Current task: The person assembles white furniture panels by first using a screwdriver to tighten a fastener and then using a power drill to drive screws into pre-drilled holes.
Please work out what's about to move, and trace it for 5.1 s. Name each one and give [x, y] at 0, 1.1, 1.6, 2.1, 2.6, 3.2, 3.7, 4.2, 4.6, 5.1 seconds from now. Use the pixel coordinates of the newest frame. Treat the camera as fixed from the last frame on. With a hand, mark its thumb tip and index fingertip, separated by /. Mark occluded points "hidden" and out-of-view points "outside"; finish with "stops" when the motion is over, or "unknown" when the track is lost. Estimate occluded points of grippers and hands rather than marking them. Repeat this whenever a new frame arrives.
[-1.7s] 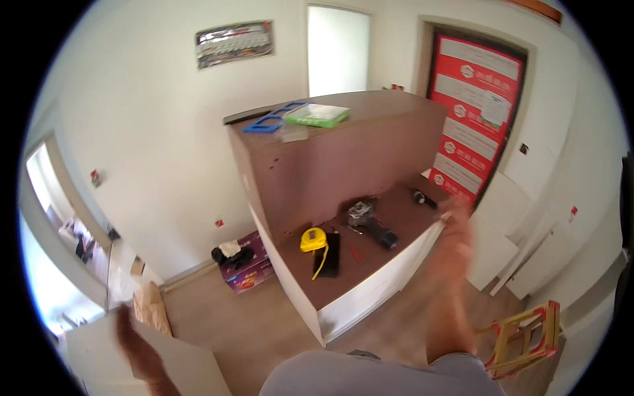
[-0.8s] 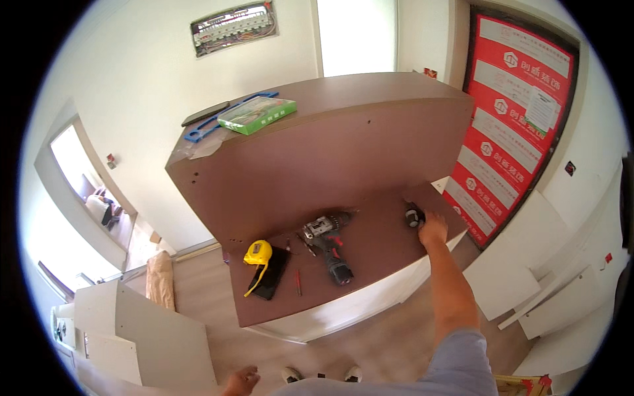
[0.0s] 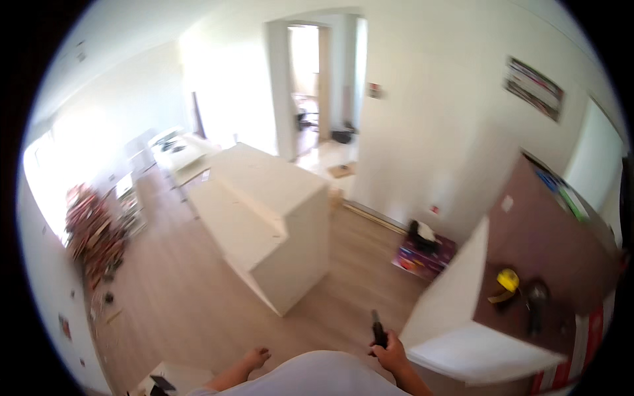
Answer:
black-handled utility knife: [379, 334] [181, 226] [172, 213] [152, 191] [144, 181] [144, 162] [144, 153] [150, 147] stops
left hand: [270, 356]/[267, 352] [197, 357]/[200, 361] [136, 275]/[138, 279] [133, 249]/[134, 253] [120, 229]/[120, 232] [122, 199]/[123, 201] [120, 185]/[120, 188] [144, 147]/[145, 147] [155, 142]/[159, 140] [155, 143]/[160, 140]
right hand: [373, 345]/[377, 335] [183, 230]/[187, 232] [173, 218]/[178, 219] [152, 194]/[157, 197] [145, 183]/[148, 184] [143, 164]/[146, 166] [144, 155]/[146, 157] [149, 150]/[151, 152] [147, 149]/[148, 152] [146, 151]/[146, 153]

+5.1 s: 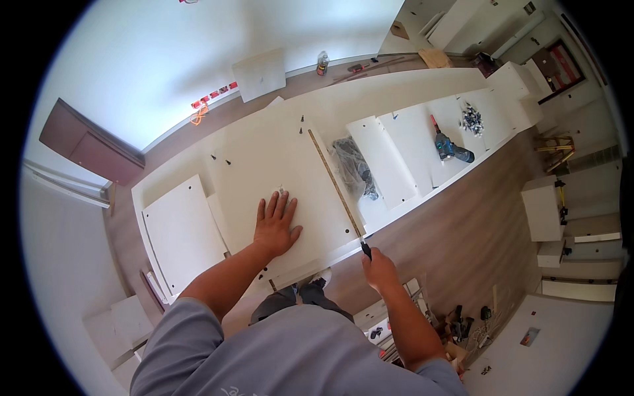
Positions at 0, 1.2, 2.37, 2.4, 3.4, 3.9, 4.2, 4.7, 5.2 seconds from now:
black-handled utility knife: [367, 249] [361, 246] [364, 246] [364, 245] [366, 226] [371, 228] [368, 229] [382, 270] [310, 306]
left hand: [298, 228]/[291, 200] [317, 228]/[307, 196] [317, 230]/[307, 198] [317, 230]/[307, 198] [315, 227]/[307, 197] [315, 227]/[307, 197] [315, 226]/[307, 196] [313, 226]/[307, 196] [283, 230]/[289, 205]
right hand: [364, 257]/[371, 259] [360, 252]/[369, 253] [364, 253]/[373, 253] [364, 252]/[373, 252] [356, 231]/[360, 238] [360, 237]/[361, 237] [357, 234]/[359, 236] [373, 273]/[376, 274] [305, 308]/[313, 305]

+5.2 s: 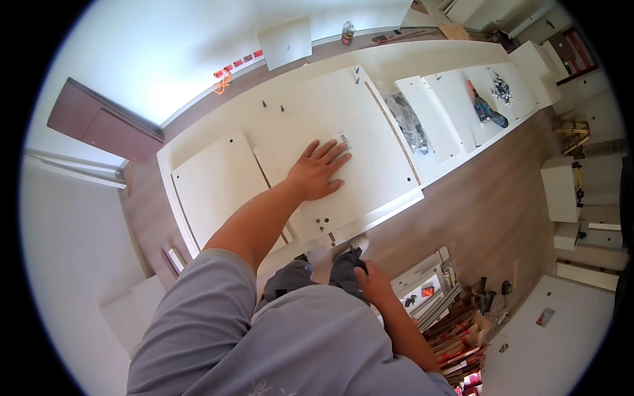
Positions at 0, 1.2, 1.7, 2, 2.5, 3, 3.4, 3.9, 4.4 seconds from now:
black-handled utility knife: [362, 266] [341, 255] [346, 255] [344, 255] [342, 253] [356, 267] [346, 243] [348, 253] [345, 245]
right hand: [357, 269]/[364, 265] [338, 260]/[346, 259] [343, 259]/[354, 262] [341, 259]/[351, 261] [340, 257]/[350, 259] [345, 267]/[356, 270] [331, 240]/[335, 245] [336, 252]/[338, 252] [335, 244]/[336, 246]

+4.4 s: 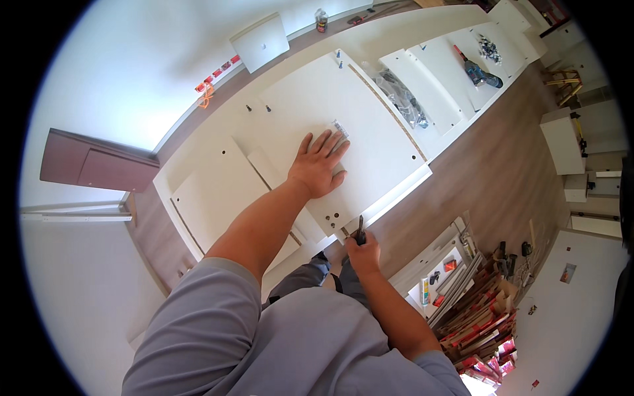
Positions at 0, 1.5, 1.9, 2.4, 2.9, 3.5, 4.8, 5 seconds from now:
black-handled utility knife: [361, 236] [359, 252] [358, 253] [358, 253] [357, 253] [356, 253] [362, 250] [363, 249]
right hand: [350, 236]/[352, 238] [356, 256]/[365, 256] [354, 257]/[364, 258] [354, 255]/[364, 256] [353, 255]/[363, 254] [354, 258]/[364, 260] [360, 254]/[369, 255] [360, 254]/[370, 255]

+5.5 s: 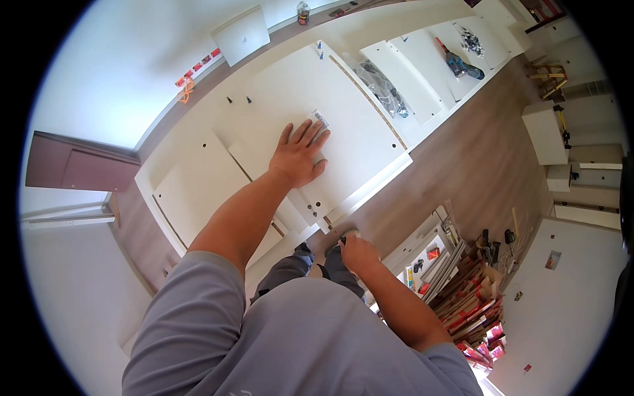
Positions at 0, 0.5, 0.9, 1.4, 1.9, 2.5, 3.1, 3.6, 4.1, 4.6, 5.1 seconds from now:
black-handled utility knife: [343, 240] [344, 238] [356, 245] [351, 215] [342, 217] [343, 215] [331, 239] [324, 259] [316, 233] [326, 229] [326, 230]
left hand: [322, 161]/[326, 131] [323, 161]/[326, 132] [323, 161]/[326, 133] [312, 152]/[317, 124] [312, 152]/[319, 125] [307, 147]/[315, 121] [305, 145]/[313, 120] [298, 139]/[310, 116] [299, 140]/[310, 116] [303, 143]/[314, 119] [307, 145]/[315, 120]
right hand: [341, 243]/[351, 244] [342, 241]/[351, 241] [349, 245]/[356, 242] [342, 216]/[341, 220] [329, 211]/[331, 216] [331, 209]/[329, 215] [329, 245]/[333, 236] [324, 265]/[328, 261] [323, 247]/[325, 240] [333, 243]/[337, 237] [333, 239]/[335, 238]

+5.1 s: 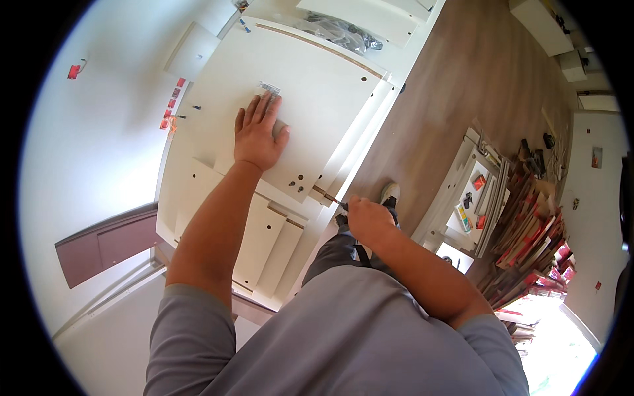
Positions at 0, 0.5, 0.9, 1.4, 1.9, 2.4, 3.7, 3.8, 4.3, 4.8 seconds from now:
black-handled utility knife: [345, 205] [346, 204] [347, 205] [346, 202] [364, 219] [346, 196] [344, 206] [341, 209] [351, 216] [438, 207]
right hand: [356, 212]/[358, 209] [359, 211]/[360, 210] [355, 211]/[358, 208] [350, 208]/[353, 203] [362, 226]/[368, 220] [332, 201]/[336, 204] [333, 206]/[328, 199] [329, 213]/[325, 207] [340, 224]/[334, 212] [432, 208]/[429, 204]

